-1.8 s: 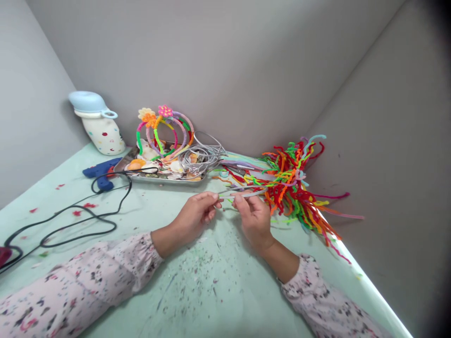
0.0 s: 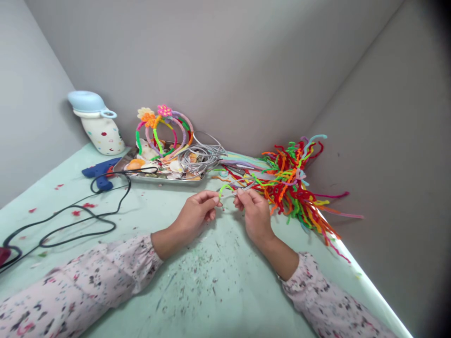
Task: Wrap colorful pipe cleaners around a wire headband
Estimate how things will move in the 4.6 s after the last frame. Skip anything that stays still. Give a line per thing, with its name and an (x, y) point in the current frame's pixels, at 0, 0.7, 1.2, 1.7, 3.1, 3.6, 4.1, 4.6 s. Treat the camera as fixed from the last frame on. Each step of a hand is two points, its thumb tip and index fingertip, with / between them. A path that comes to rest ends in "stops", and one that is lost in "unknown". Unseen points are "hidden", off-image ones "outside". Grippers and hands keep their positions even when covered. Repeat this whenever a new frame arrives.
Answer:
lime green pipe cleaner: (233, 187) (240, 183) (243, 180) (247, 173) (256, 191) (258, 186) (261, 180) (260, 187)
silver wire headband: (242, 189) (240, 187) (238, 185) (236, 179) (231, 202) (234, 205) (232, 200) (232, 199)
right hand: (240, 189)/(237, 203) (240, 189)/(236, 201) (240, 189)/(232, 194) (248, 187)/(238, 183) (232, 198)/(232, 183) (229, 202)/(225, 195) (231, 201)/(228, 196) (233, 198)/(229, 194)

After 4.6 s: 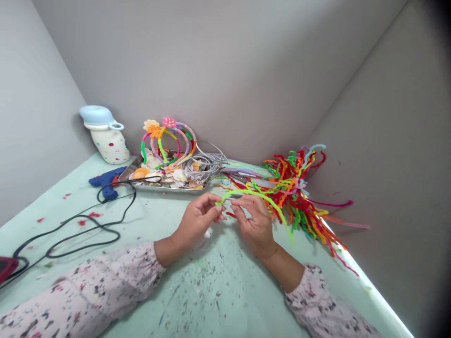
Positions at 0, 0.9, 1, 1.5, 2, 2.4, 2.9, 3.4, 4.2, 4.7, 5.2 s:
lime green pipe cleaner: (262, 195) (250, 213) (250, 210) (249, 216) (250, 222) (250, 227) (251, 227) (251, 228) (251, 214) (265, 211) (271, 204)
silver wire headband: (235, 207) (229, 207) (229, 207) (226, 195) (226, 193) (227, 193) (226, 193) (226, 193) (234, 191) (241, 197) (244, 196)
left hand: (224, 207)/(222, 202) (222, 207)/(222, 205) (223, 208)/(223, 204) (221, 201)/(217, 216) (222, 203)/(216, 217) (221, 204)/(217, 218) (220, 203)/(216, 219) (220, 204)/(217, 217) (216, 197)/(214, 212) (223, 204)/(220, 218) (223, 205)/(221, 221)
right hand: (235, 207)/(231, 203) (234, 208)/(230, 203) (235, 207)/(230, 202) (231, 208)/(228, 206) (231, 206)/(228, 205) (231, 206)/(228, 205) (231, 206)/(227, 205) (231, 206)/(228, 204) (222, 217)/(225, 206) (228, 210)/(227, 212) (229, 210)/(227, 212)

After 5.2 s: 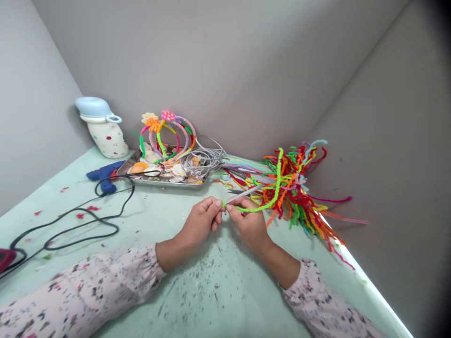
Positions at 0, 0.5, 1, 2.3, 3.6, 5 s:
lime green pipe cleaner: (271, 201) (272, 201) (273, 202) (268, 207) (263, 193) (236, 157)
silver wire headband: (244, 192) (245, 188) (248, 187) (249, 204) (253, 211) (239, 198)
left hand: (223, 200)/(221, 216) (225, 202)/(223, 214) (225, 204)/(223, 214) (224, 203)/(222, 213) (231, 212)/(228, 218) (222, 198)/(219, 206)
right hand: (228, 206)/(227, 208) (229, 205)/(227, 207) (229, 206)/(227, 205) (228, 207)/(226, 202) (236, 195)/(237, 200) (238, 212)/(237, 206)

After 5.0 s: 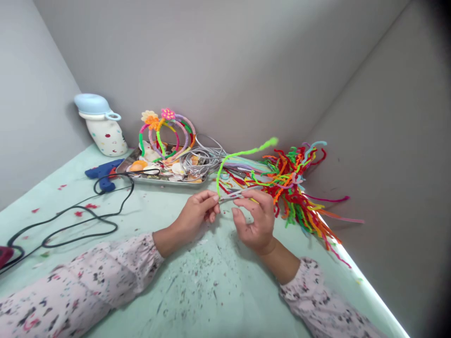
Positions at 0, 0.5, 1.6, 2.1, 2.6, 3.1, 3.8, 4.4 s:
lime green pipe cleaner: (236, 155) (253, 156) (268, 197) (269, 206) (270, 210) (263, 222) (250, 247) (238, 267)
silver wire headband: (238, 196) (234, 196) (236, 212) (234, 208) (226, 189) stops
left hand: (222, 196)/(218, 204) (221, 202)/(221, 199) (225, 206)/(226, 209) (222, 201)/(219, 214) (221, 200)/(217, 216) stops
right hand: (237, 210)/(237, 204) (237, 203)/(235, 198) (229, 207)/(227, 205) (227, 208)/(227, 208) (227, 209)/(226, 210) (227, 209)/(223, 206) (228, 210)/(223, 207) (229, 212)/(221, 209)

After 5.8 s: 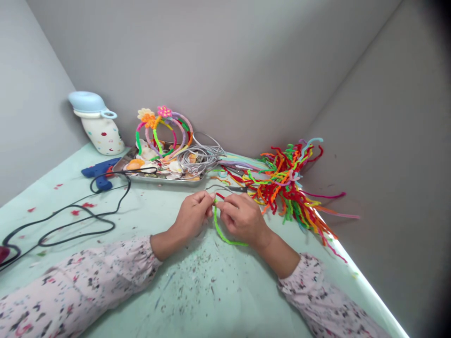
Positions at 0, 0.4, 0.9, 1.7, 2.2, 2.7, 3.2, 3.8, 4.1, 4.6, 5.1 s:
lime green pipe cleaner: (225, 239) (223, 237) (223, 237) (224, 238) (213, 221) (219, 246) (223, 221) (218, 202) (217, 203) (218, 204) (261, 214)
silver wire headband: (221, 187) (221, 189) (223, 190) (226, 196) (226, 194) (235, 200) (239, 201) (240, 203) (240, 204) stops
left hand: (215, 194)/(210, 211) (213, 190)/(209, 208) (218, 194)/(211, 208) (213, 192)/(207, 206) (210, 186)/(205, 201) (218, 194)/(212, 208) (216, 195)/(211, 209) (217, 196)/(209, 210) stops
right hand: (224, 210)/(216, 207) (226, 207)/(223, 204) (227, 204)/(224, 201) (229, 203)/(227, 198) (215, 220)/(213, 214) (219, 203)/(219, 200) (219, 204)/(216, 203) (222, 206)/(217, 204) stops

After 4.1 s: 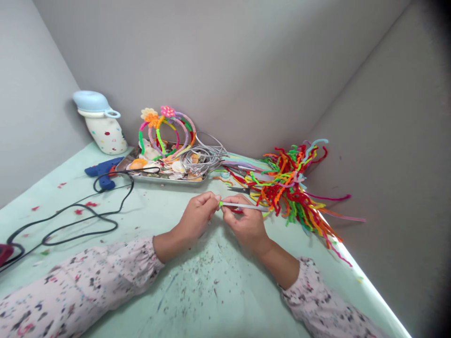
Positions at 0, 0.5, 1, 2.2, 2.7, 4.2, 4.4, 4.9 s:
lime green pipe cleaner: (221, 204) (221, 205) (265, 216) (232, 205) (255, 187) (244, 174) stops
silver wire headband: (244, 206) (245, 205) (245, 208) (245, 196) (236, 188) (241, 197) (240, 198) (244, 197)
left hand: (222, 197)/(213, 211) (222, 197)/(215, 212) (223, 197)/(214, 214) (220, 193)/(221, 205) (212, 181)/(212, 193) (221, 194)/(222, 200) (222, 198)/(222, 200) (223, 197)/(221, 200)
right hand: (226, 207)/(221, 204) (227, 208)/(223, 204) (226, 207)/(221, 205) (238, 199)/(232, 209) (227, 205)/(222, 203) (234, 196)/(225, 191) stops

